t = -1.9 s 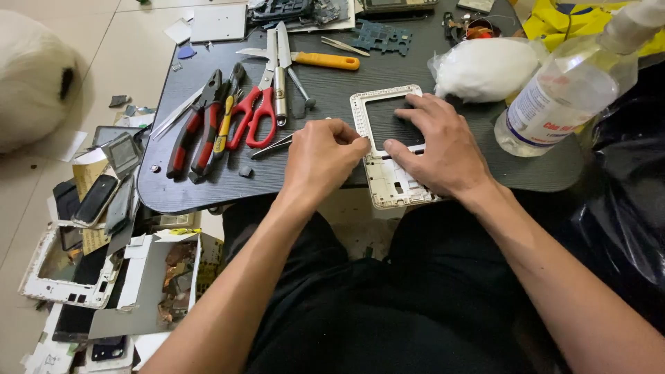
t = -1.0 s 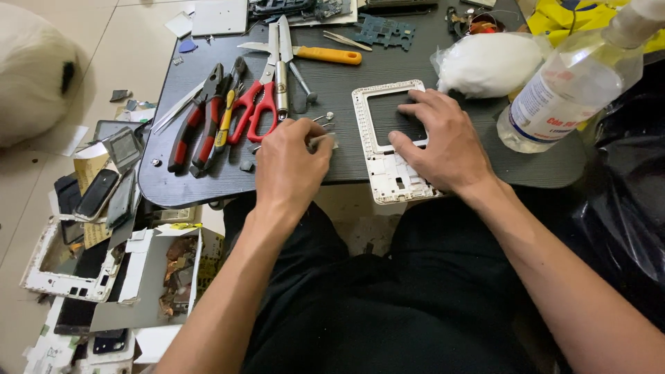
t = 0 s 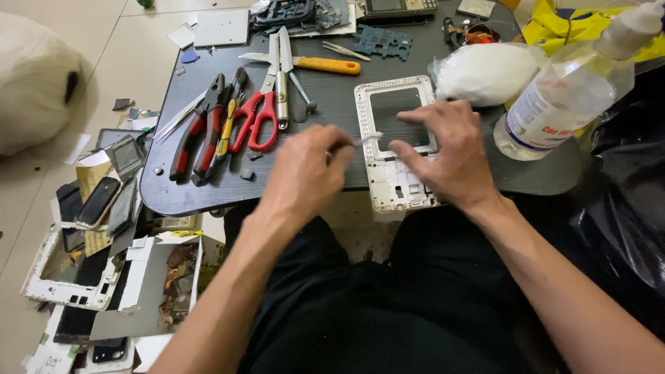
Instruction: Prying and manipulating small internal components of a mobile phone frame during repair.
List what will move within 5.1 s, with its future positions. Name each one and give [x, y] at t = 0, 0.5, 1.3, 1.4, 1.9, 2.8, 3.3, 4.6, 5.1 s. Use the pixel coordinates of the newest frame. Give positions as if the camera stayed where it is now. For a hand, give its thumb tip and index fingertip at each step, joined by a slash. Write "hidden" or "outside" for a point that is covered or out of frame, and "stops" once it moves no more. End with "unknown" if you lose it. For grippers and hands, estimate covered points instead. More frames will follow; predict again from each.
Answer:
metal tweezers: [351, 144] [355, 154] [363, 151] [364, 152] [366, 149] [350, 160] [353, 160] [358, 161] [360, 157]
left hand: [348, 152]/[352, 148] [362, 155]/[364, 153] [363, 158]/[364, 153] [363, 158]/[364, 153] [364, 158]/[364, 151] [346, 165]/[351, 160] [351, 166]/[356, 161] [349, 171]/[362, 164] [356, 164]/[361, 161]
right hand: [392, 143]/[398, 118] [393, 146]/[390, 139] [392, 146]/[396, 146] [390, 147]/[396, 147] [390, 148]/[395, 144] [372, 164]/[387, 139] stops

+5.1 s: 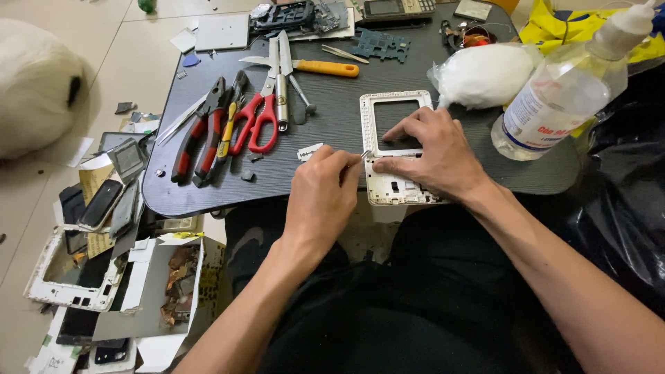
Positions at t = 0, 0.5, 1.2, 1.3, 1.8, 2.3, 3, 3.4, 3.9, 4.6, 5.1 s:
left hand: [354, 165]/[360, 162] [351, 165]/[349, 156] [349, 163]/[349, 156] [349, 163]/[351, 156] [348, 164]/[351, 158] [344, 163]/[345, 154] [348, 159]/[350, 152] [351, 160]/[358, 157] [346, 162]/[355, 160] [349, 163]/[360, 160] [350, 161]/[355, 155]
right hand: [371, 163]/[388, 139] [385, 150]/[390, 138] [372, 150]/[374, 144] [368, 153]/[373, 145] [371, 150]/[376, 148] [373, 150]/[378, 149] [373, 154]/[377, 146] [375, 159]/[381, 124] [373, 159]/[379, 126] stops

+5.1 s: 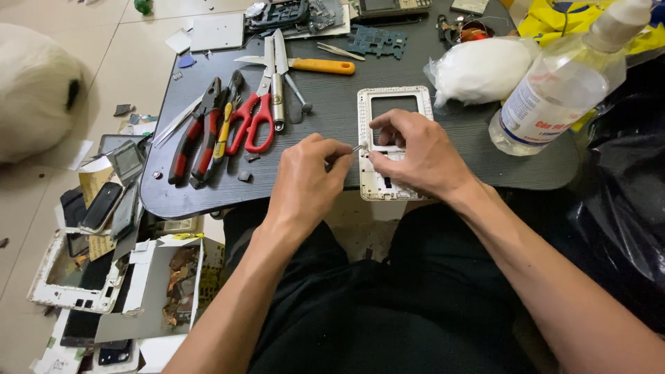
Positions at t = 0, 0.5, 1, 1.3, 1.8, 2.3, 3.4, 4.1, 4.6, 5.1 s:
metal tweezers: [351, 151] [353, 152] [352, 152] [356, 152] [355, 157] [343, 157] [344, 163] [361, 158] [354, 148] [362, 154]
left hand: [346, 160]/[352, 154] [346, 162]/[351, 153] [345, 162]/[349, 155] [348, 162]/[354, 156] [351, 165]/[352, 159] [346, 164]/[346, 154] [349, 167]/[349, 157] [352, 166]/[362, 160] [351, 151]/[355, 154] [346, 160]/[359, 166]
right hand: [367, 154]/[375, 129] [369, 153]/[368, 129] [372, 147]/[367, 132] [373, 148]/[367, 138] [372, 151]/[366, 143] [371, 153]/[367, 141] [367, 151]/[371, 146] [366, 159]/[372, 127] stops

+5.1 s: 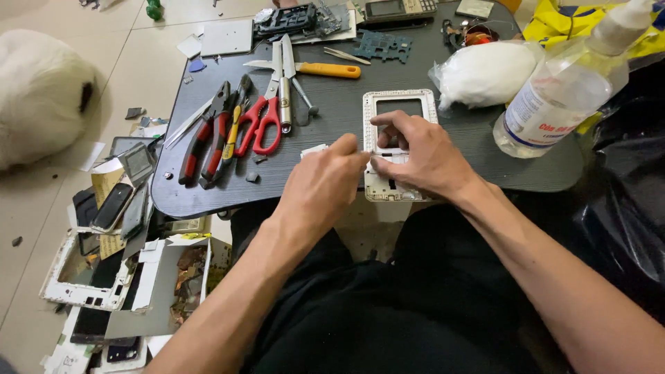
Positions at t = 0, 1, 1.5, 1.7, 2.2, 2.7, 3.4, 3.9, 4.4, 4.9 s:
metal tweezers: [367, 155] [368, 166] [368, 172] [362, 168] hidden hidden [365, 159] [352, 156] [361, 158] [358, 154]
left hand: [351, 160]/[363, 167] [351, 167]/[364, 166] [364, 183]/[364, 178] [358, 174]/[360, 171] [359, 175]/[367, 173] [365, 177]/[365, 172] [357, 170]/[361, 167] [350, 163]/[353, 159] [356, 169]/[360, 164] [355, 169]/[362, 163]
right hand: [375, 163]/[374, 126] [386, 155]/[373, 132] [384, 157]/[374, 132] [382, 157]/[374, 132] [385, 155]/[375, 130] [385, 155]/[375, 128] [385, 152]/[376, 129] stops

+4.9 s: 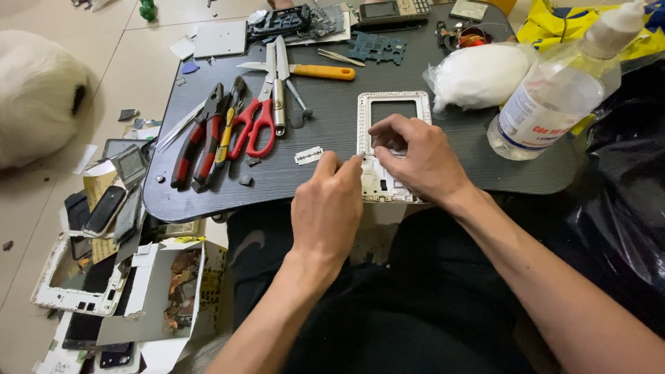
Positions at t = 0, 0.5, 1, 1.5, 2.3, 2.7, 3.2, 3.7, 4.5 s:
metal tweezers: [355, 156] [353, 152] [350, 145] [350, 144] [354, 146] [353, 145] [353, 143] [351, 144] [338, 157]
left hand: [351, 171]/[358, 165] [349, 161]/[352, 157] [343, 141]/[347, 142] [345, 140]/[349, 142] [340, 137]/[348, 148] [344, 142]/[355, 138] [344, 142]/[350, 139] [341, 142]/[349, 141] [336, 161]/[349, 154]

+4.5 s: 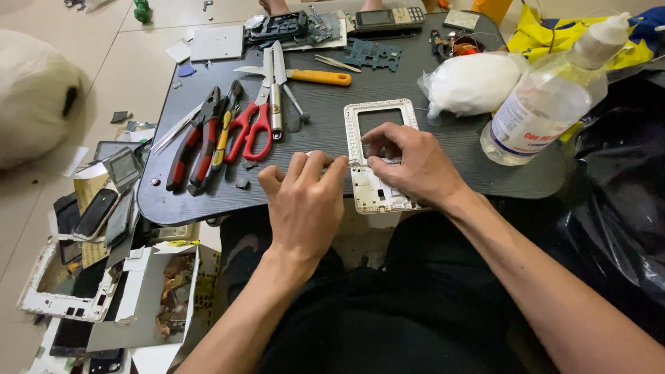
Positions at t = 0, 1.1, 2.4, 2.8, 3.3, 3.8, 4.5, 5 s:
metal tweezers: [335, 162] [322, 166] [342, 169] [340, 160] [347, 172] [343, 170] [331, 180] [349, 163]
left hand: [333, 166]/[345, 160] [321, 169]/[320, 163] [341, 173]/[340, 171] [335, 163]/[334, 160] [346, 172]/[344, 170] [342, 172]/[340, 170] [332, 181]/[330, 180] [355, 164]/[356, 160]
right hand: [371, 165]/[367, 146] [370, 163]/[368, 149] [353, 176]/[368, 155] [354, 176]/[367, 155] [354, 176]/[367, 155] [382, 148]/[372, 142] [382, 149]/[375, 143] [367, 166]/[372, 161]

